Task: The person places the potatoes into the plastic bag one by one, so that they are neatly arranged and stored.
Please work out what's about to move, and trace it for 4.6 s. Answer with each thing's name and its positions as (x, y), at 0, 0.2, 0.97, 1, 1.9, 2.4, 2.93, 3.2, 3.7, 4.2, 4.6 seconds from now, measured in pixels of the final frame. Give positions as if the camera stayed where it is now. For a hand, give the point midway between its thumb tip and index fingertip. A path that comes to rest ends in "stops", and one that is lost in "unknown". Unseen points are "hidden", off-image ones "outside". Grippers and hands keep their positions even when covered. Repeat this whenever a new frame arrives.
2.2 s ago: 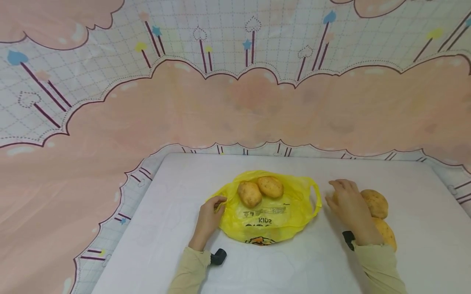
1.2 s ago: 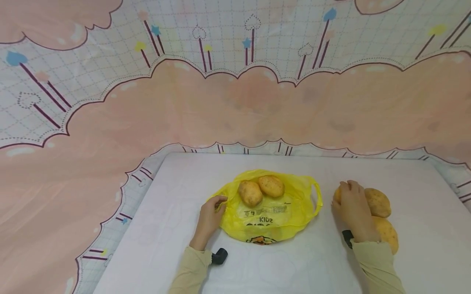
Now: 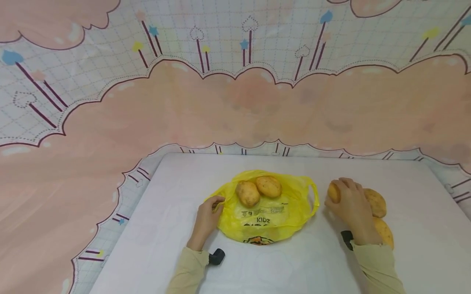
yellow potato: (339, 194) (336, 192) (329, 186) (329, 186) (312, 186) (301, 189) (292, 194) (289, 198) (287, 201) (287, 204) (286, 206)
right hand: (326, 191) (324, 190) (317, 183) (317, 183) (301, 183) (289, 187) (279, 193) (276, 197) (274, 200) (273, 203) (273, 204)

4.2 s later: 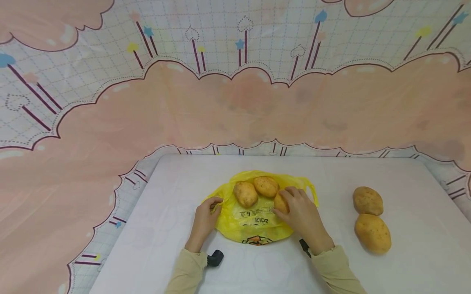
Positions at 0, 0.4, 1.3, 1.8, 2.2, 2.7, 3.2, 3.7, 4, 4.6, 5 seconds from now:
right hand: (271, 202) (271, 204) (268, 205) (275, 199) (284, 196) (296, 198) (309, 200) (316, 204) (321, 206) (334, 208) (342, 211)

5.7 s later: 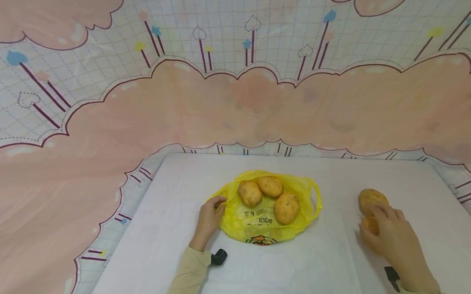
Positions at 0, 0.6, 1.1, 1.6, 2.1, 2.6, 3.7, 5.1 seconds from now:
large yellow potato: (378, 234) (377, 233) (376, 232) (374, 230) (368, 225) (361, 217) (342, 201) (304, 197)
right hand: (359, 217) (358, 223) (358, 225) (357, 222) (351, 219) (344, 212) (325, 195) (290, 194)

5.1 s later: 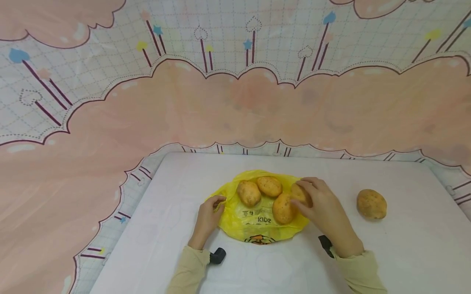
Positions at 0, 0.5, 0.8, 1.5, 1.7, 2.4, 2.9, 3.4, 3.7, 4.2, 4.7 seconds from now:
large yellow potato: (303, 196) (289, 196) (280, 197) (269, 202) (265, 205) (262, 213) (262, 216) stops
right hand: (289, 193) (275, 193) (265, 195) (253, 201) (249, 204) (245, 213) (246, 218) (243, 223) stops

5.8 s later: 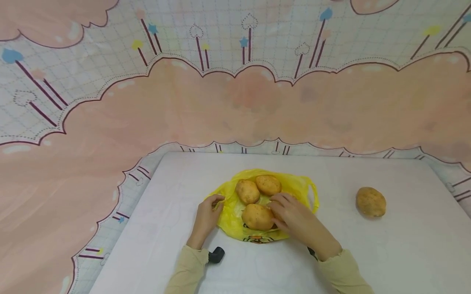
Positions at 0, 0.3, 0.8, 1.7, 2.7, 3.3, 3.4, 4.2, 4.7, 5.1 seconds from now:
right hand: (264, 215) (273, 214) (287, 211) (306, 205) (334, 199) (345, 196) (348, 195) (356, 197) (356, 200) (357, 201)

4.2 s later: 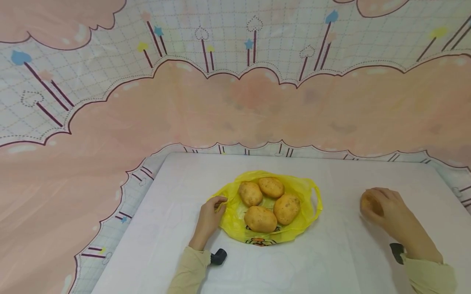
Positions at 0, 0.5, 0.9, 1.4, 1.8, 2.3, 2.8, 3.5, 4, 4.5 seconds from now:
brownish potato: (374, 204) (374, 204) (374, 203) (364, 197) (357, 194) (347, 191) (335, 188) (317, 186) (305, 186) (294, 189)
right hand: (360, 201) (360, 204) (361, 204) (354, 198) (347, 195) (337, 193) (325, 191) (307, 188) (295, 189) (281, 192)

